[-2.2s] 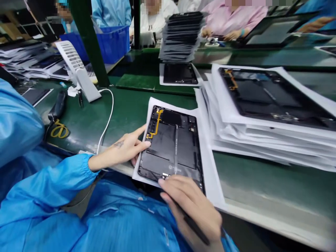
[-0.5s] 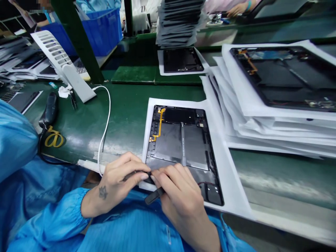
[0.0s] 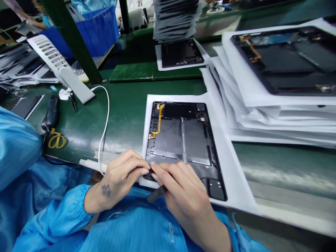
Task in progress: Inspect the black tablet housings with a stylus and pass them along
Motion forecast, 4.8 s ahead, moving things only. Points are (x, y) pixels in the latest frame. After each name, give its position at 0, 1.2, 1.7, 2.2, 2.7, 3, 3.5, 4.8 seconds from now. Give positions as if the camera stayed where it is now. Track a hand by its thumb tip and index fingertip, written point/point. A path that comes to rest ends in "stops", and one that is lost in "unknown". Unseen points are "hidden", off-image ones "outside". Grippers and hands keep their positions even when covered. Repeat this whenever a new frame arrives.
black stylus: (157, 193) (166, 205) (169, 177) (169, 180) (166, 179) (167, 179) (166, 179) (219, 228)
black tablet housing on white sheet: (183, 147) (184, 147) (175, 146) (164, 143) (164, 140) (163, 140) (163, 140) (166, 146)
left hand: (146, 168)/(149, 170) (138, 184)/(147, 172) (145, 177)/(151, 156) (145, 178)/(151, 156) (147, 177)/(153, 157) (147, 177)/(153, 157) (147, 177)/(153, 157) (134, 174)/(142, 164)
right hand: (164, 174)/(151, 169) (156, 200)/(153, 166) (169, 177)/(150, 166) (164, 176)/(147, 169) (163, 179)/(149, 173) (166, 179)/(150, 173) (164, 181)/(148, 172) (192, 192)/(184, 161)

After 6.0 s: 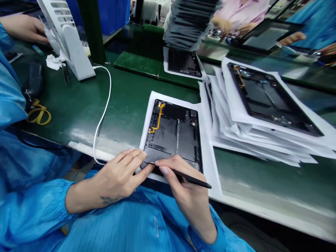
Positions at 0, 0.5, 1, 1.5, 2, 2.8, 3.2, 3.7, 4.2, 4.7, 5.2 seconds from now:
black stylus: (184, 176) (179, 178) (206, 202) (203, 216) (232, 202) (254, 195) (265, 192) (276, 117) (295, 110) hidden (211, 218)
black tablet housing on white sheet: (173, 139) (173, 138) (173, 139) (173, 139) (175, 141) (185, 75) (187, 57) stops
black tablet housing on white sheet: (269, 97) (269, 97) (269, 97) (269, 97) (269, 97) (269, 97) (269, 97) (266, 93) (275, 87) (236, 92) (175, 137)
left hand: (141, 170)/(151, 163) (135, 168)/(146, 164) (144, 167)/(152, 164) (150, 170)/(160, 167) (158, 128)/(155, 115) unknown
right hand: (161, 163)/(156, 168) (156, 166)/(151, 169) (178, 181)/(171, 178) (176, 189)/(168, 184) (201, 181)/(193, 180) unknown

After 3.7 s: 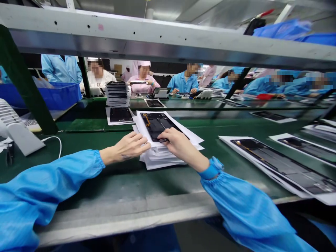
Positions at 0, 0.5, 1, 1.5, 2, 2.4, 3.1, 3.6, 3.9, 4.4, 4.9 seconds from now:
black stylus: (164, 140) (164, 136) (221, 171) (135, 240) (120, 246) (130, 240) (110, 217) (109, 217) (109, 217) (109, 231) (105, 235)
black tablet housing on white sheet: (162, 127) (162, 123) (144, 132) (123, 175) (124, 174) (123, 172) (125, 175) stops
left hand: (144, 146)/(145, 146) (144, 121)/(141, 131) (130, 136)/(131, 135) (98, 185)/(100, 165) (92, 211)/(100, 205) (98, 203)/(98, 209) (92, 199)/(97, 198) (96, 200)/(99, 202) (97, 200)/(100, 200) (93, 204)/(95, 206) (85, 208)/(91, 202)
right hand: (165, 140)/(157, 141) (170, 136)/(161, 137) (204, 161)/(176, 154) (123, 229)/(113, 225) (113, 224)/(99, 217) (122, 218)/(109, 210) (110, 201)/(104, 214) (110, 201)/(104, 214) (109, 200)/(103, 212) (111, 209)/(99, 205) (111, 210)/(98, 209)

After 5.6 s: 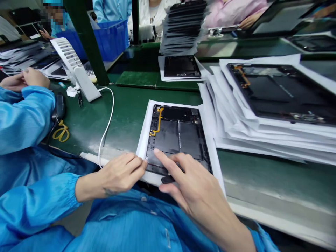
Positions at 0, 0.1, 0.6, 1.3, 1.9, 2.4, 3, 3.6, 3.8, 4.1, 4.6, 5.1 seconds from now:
black stylus: (169, 179) hidden hidden hidden (155, 171) (166, 183) (186, 202) (177, 205) (203, 221) (178, 168) (174, 178) (204, 195)
black tablet housing on white sheet: (177, 140) (176, 139) (168, 139) (167, 138) (165, 135) (165, 139) (175, 143) (173, 142) (171, 141) (170, 140) (169, 138) (172, 140)
left hand: (139, 169)/(148, 164) (139, 164)/(149, 157) (147, 170)/(156, 151) (149, 170)/(158, 153) (150, 170)/(155, 151) (140, 169)/(147, 150) (134, 167)/(147, 164) (134, 166)/(149, 163) (140, 169)/(151, 164) (146, 172)/(156, 163) (140, 171)/(152, 167) (148, 170)/(157, 165)
right hand: (157, 182)/(156, 152) (165, 175)/(155, 154) (164, 171)/(148, 163) (165, 169)/(149, 163) (150, 170)/(150, 169) (167, 172)/(152, 162) (166, 184)/(158, 178) (170, 186)/(158, 173) (186, 192)/(175, 180) (162, 163)/(155, 164) (157, 168)/(149, 168) (183, 178)/(172, 177)

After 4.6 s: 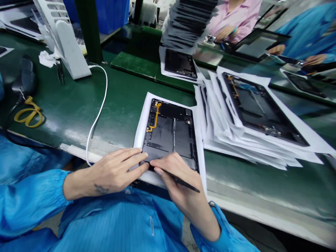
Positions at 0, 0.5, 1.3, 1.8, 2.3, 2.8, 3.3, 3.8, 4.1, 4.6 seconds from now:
black stylus: (174, 177) (200, 193) (190, 178) (177, 167) (171, 164) (203, 187) hidden hidden hidden hidden
black tablet housing on white sheet: (171, 136) (173, 138) (178, 138) (184, 141) (182, 140) (177, 138) (177, 139) (163, 135) (162, 134) (161, 132)
left hand: (136, 168)/(148, 163) (146, 167)/(153, 161) (127, 156)/(140, 155) (128, 160)/(138, 158) (125, 157)/(140, 157) (137, 138)/(147, 121) (128, 158)/(146, 153) (130, 175)/(139, 171) (133, 178)/(140, 172) (133, 179)/(140, 174)
right hand: (156, 165)/(149, 166) (179, 176)/(171, 176) (168, 167)/(161, 168) (166, 159)/(157, 166) (166, 160)/(159, 167) (198, 175)/(194, 159) (162, 169)/(150, 152) (154, 164)/(142, 159) stops

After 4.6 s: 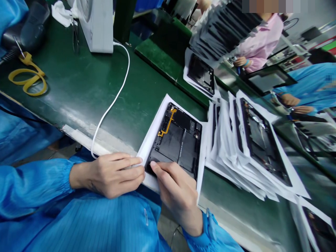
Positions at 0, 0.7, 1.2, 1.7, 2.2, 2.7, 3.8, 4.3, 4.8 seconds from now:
black stylus: hidden hidden hidden hidden hidden hidden (210, 190) (217, 196) (268, 216)
black tablet housing on white sheet: (176, 141) (177, 142) (176, 142) (178, 142) (178, 141) (178, 141) (179, 145) (240, 40) (218, 65)
left hand: (137, 183)/(142, 178) (137, 183)/(142, 178) (138, 182)/(142, 177) (138, 181)/(142, 176) (138, 181)/(142, 177) (139, 182)/(141, 178) (180, 141)/(166, 137) (246, 23)/(233, 22) (230, 45)/(230, 29)
right hand: (159, 172)/(149, 165) (160, 171)/(152, 160) (165, 171)/(152, 160) (163, 173)/(150, 164) (164, 174)/(149, 164) (155, 175)/(150, 173) (209, 187)/(201, 176) (212, 189)/(214, 181) (271, 204)/(282, 195)

